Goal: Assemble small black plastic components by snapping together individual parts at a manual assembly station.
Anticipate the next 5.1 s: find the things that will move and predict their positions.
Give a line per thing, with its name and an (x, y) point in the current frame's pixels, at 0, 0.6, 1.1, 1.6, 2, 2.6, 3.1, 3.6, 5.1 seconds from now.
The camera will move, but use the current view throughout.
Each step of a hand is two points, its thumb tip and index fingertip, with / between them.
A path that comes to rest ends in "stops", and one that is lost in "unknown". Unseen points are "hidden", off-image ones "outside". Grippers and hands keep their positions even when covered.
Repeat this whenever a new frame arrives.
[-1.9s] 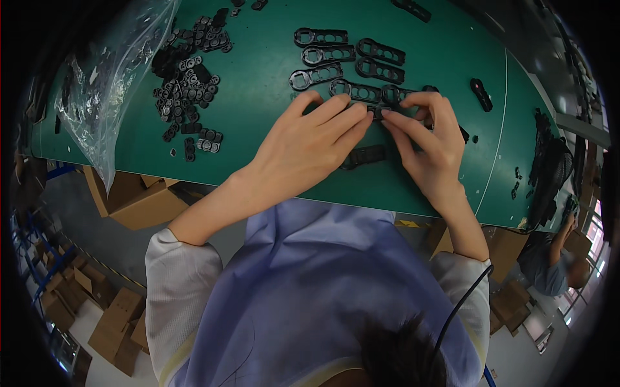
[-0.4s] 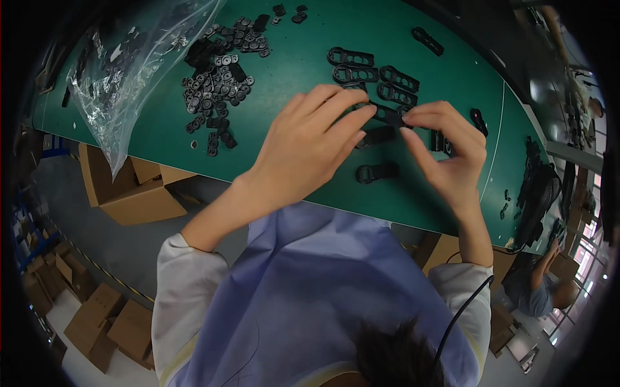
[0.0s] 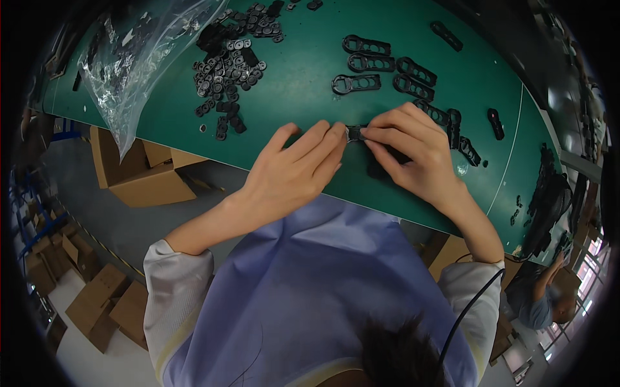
black button insert: (356, 134) (359, 131) (394, 149) stops
black button insert: hidden hidden (235, 127) (315, 138) (359, 88) (363, 77) (360, 87) (358, 99) (358, 99)
black button insert: hidden hidden hidden hidden hidden hidden (260, 31) (368, 8) (344, 57)
left hand: (328, 161)/(341, 136) (331, 167)/(352, 136) (312, 175)/(320, 160) (312, 147)/(315, 144) (334, 125)/(350, 93) (338, 118)/(354, 85) (353, 128)/(363, 97) (326, 105)/(338, 82) (327, 95)/(341, 77)
right hand: (374, 141)/(369, 131) (381, 141)/(375, 127) (254, 109)/(232, 113) (329, 144)/(324, 132) (375, 96)/(374, 83) (382, 88)/(375, 75) (283, 32)/(278, 25) (375, 27)/(384, 22) (365, 76)/(360, 60)

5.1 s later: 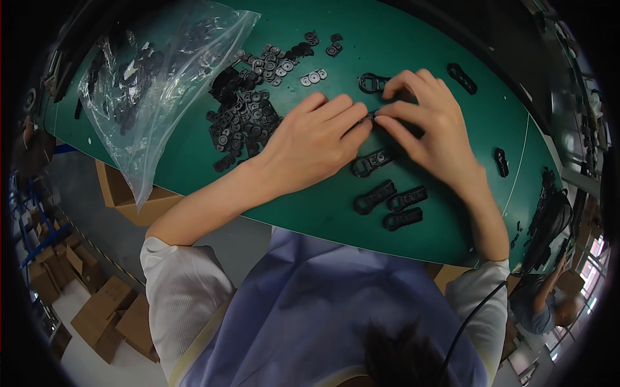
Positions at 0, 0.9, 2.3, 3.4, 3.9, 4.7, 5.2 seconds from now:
black button insert: (372, 116) (386, 132) stops
black button insert: hidden hidden hidden (331, 15) (402, 102) (394, 103) hidden
left hand: (348, 141)/(363, 126) (364, 113)/(371, 97) (358, 111)/(371, 97) (370, 136)/(383, 121) (388, 122)/(380, 115) (375, 123)/(389, 105) (365, 102)/(384, 82)
right hand: (387, 123)/(383, 108) (395, 102)/(396, 92) (400, 108)/(395, 91) (342, 37)/(334, 24) (401, 116)/(406, 97) (402, 117)/(404, 107) (408, 105)/(404, 91)

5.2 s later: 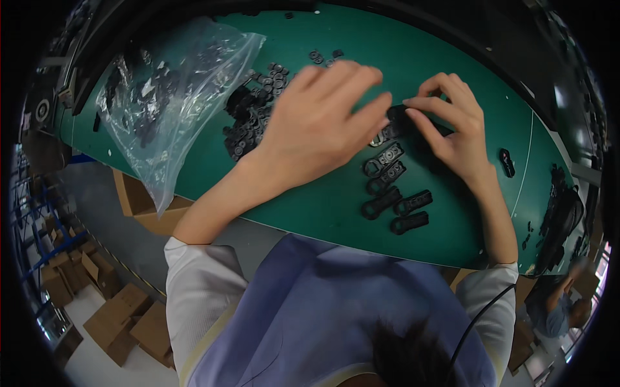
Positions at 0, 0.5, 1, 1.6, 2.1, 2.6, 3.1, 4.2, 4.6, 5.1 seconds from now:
black button insert: hidden hidden (303, 114) (437, 208) (442, 163) (443, 163) (444, 166) (444, 166) (441, 166) (446, 169)
left hand: (367, 112)/(384, 93) (283, 151)/(241, 110) (305, 152)/(276, 107) (422, 211)/(419, 206) (419, 170)/(430, 163) (414, 174)/(434, 165) (412, 177)/(430, 165) (446, 138)/(458, 167) (408, 177)/(430, 169) (413, 183)/(437, 170)
right hand: (410, 113)/(405, 100) (310, 118)/(292, 110) (316, 116)/(309, 108) (446, 216)/(452, 209) (449, 173)/(452, 166) (450, 172)/(454, 164) (451, 180)/(452, 169) stops

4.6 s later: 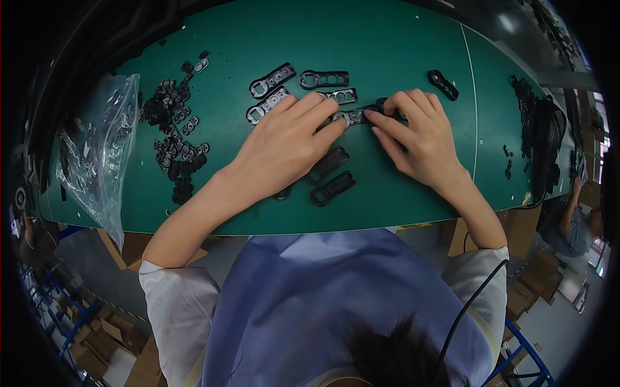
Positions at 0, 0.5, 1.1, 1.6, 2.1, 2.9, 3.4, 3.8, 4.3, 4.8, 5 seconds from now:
black button insert: hidden hidden (195, 117) (339, 102) (335, 105) (338, 100) (352, 98) (350, 101) stops
black button insert: hidden hidden hidden hidden hidden hidden hidden hidden (216, 16) (324, 79) (324, 77)
left hand: (324, 142)/(343, 123) (331, 146)/(354, 123) (348, 146)/(354, 132) (319, 118)/(318, 111) (318, 127)/(323, 111) (321, 126)/(338, 106) (331, 117)/(339, 105) (336, 123)/(338, 116) (302, 94)/(301, 86) (309, 92)/(314, 83) (309, 94)/(316, 84)
right hand: (382, 131)/(371, 114) (380, 127)/(374, 112) (212, 109)/(196, 103) (357, 114)/(353, 100) (352, 114)/(349, 104) (365, 115)/(357, 103) (371, 103)/(367, 96) (216, 86)/(197, 80) (243, 12)/(244, 2) (347, 83)/(338, 74) (345, 84)/(337, 72)

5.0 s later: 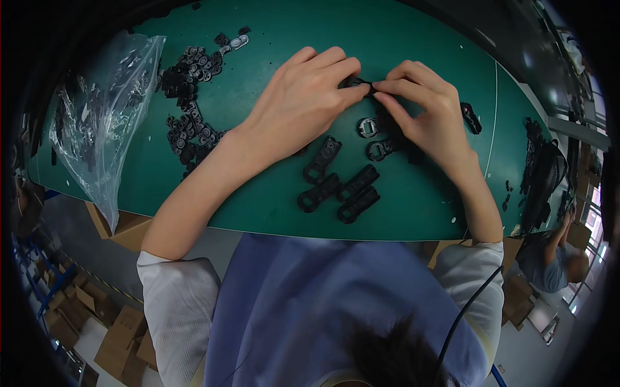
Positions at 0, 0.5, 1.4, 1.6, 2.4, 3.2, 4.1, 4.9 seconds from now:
black button insert: (369, 87) (383, 86) stops
black button insert: hidden hidden (219, 77) (247, 37) (452, 183) (403, 191) (401, 186) (406, 187)
black plastic shell with ring end: (417, 142) (417, 142) (417, 142) (417, 142) (417, 176) (399, 192) (400, 187) (403, 188)
left hand: (347, 99)/(356, 90) (353, 101)/(367, 88) (365, 110)/(363, 96) (365, 108)/(367, 90) (403, 164)/(412, 149) (380, 198)/(390, 189) stops
right hand: (383, 97)/(380, 84) (397, 83)/(396, 75) (235, 62)/(234, 60) (266, 47)/(273, 32) (452, 189)/(454, 180) (405, 196)/(409, 192) (400, 195)/(407, 182) (410, 199)/(415, 188)

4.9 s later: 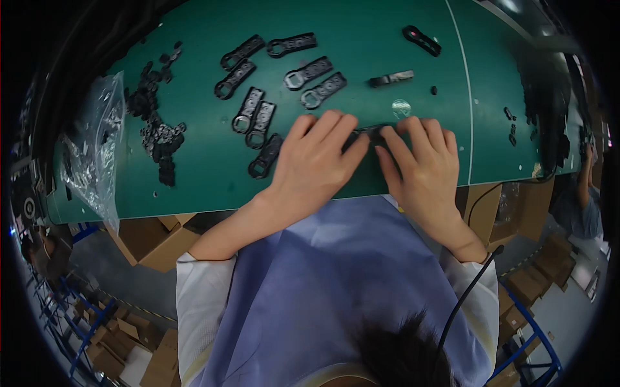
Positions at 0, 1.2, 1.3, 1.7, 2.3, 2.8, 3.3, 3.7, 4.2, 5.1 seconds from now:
black button insert: hidden (298, 92) (332, 95) (410, 36) (399, 70) (389, 75) (395, 75) (400, 77) stops
black button insert: hidden hidden hidden hidden hidden hidden hidden hidden (185, 123) (415, 44)
left hand: (349, 152)/(361, 138) (328, 128)/(316, 123) (349, 112)/(335, 107) (392, 46)/(388, 59) (377, 78)/(377, 64) (376, 94)/(387, 78) (374, 93)/(384, 79) (246, 111)/(242, 98) (179, 136)/(170, 124) (407, 49)/(418, 40)
right hand: (387, 150)/(386, 135) (312, 87)/(315, 89) (346, 88)/(350, 87) (413, 42)/(413, 26) (410, 71)/(416, 65) (401, 80)/(405, 70) (414, 86)/(413, 70) (493, 86)/(491, 79) (202, 128)/(200, 118) (427, 54)/(429, 49)

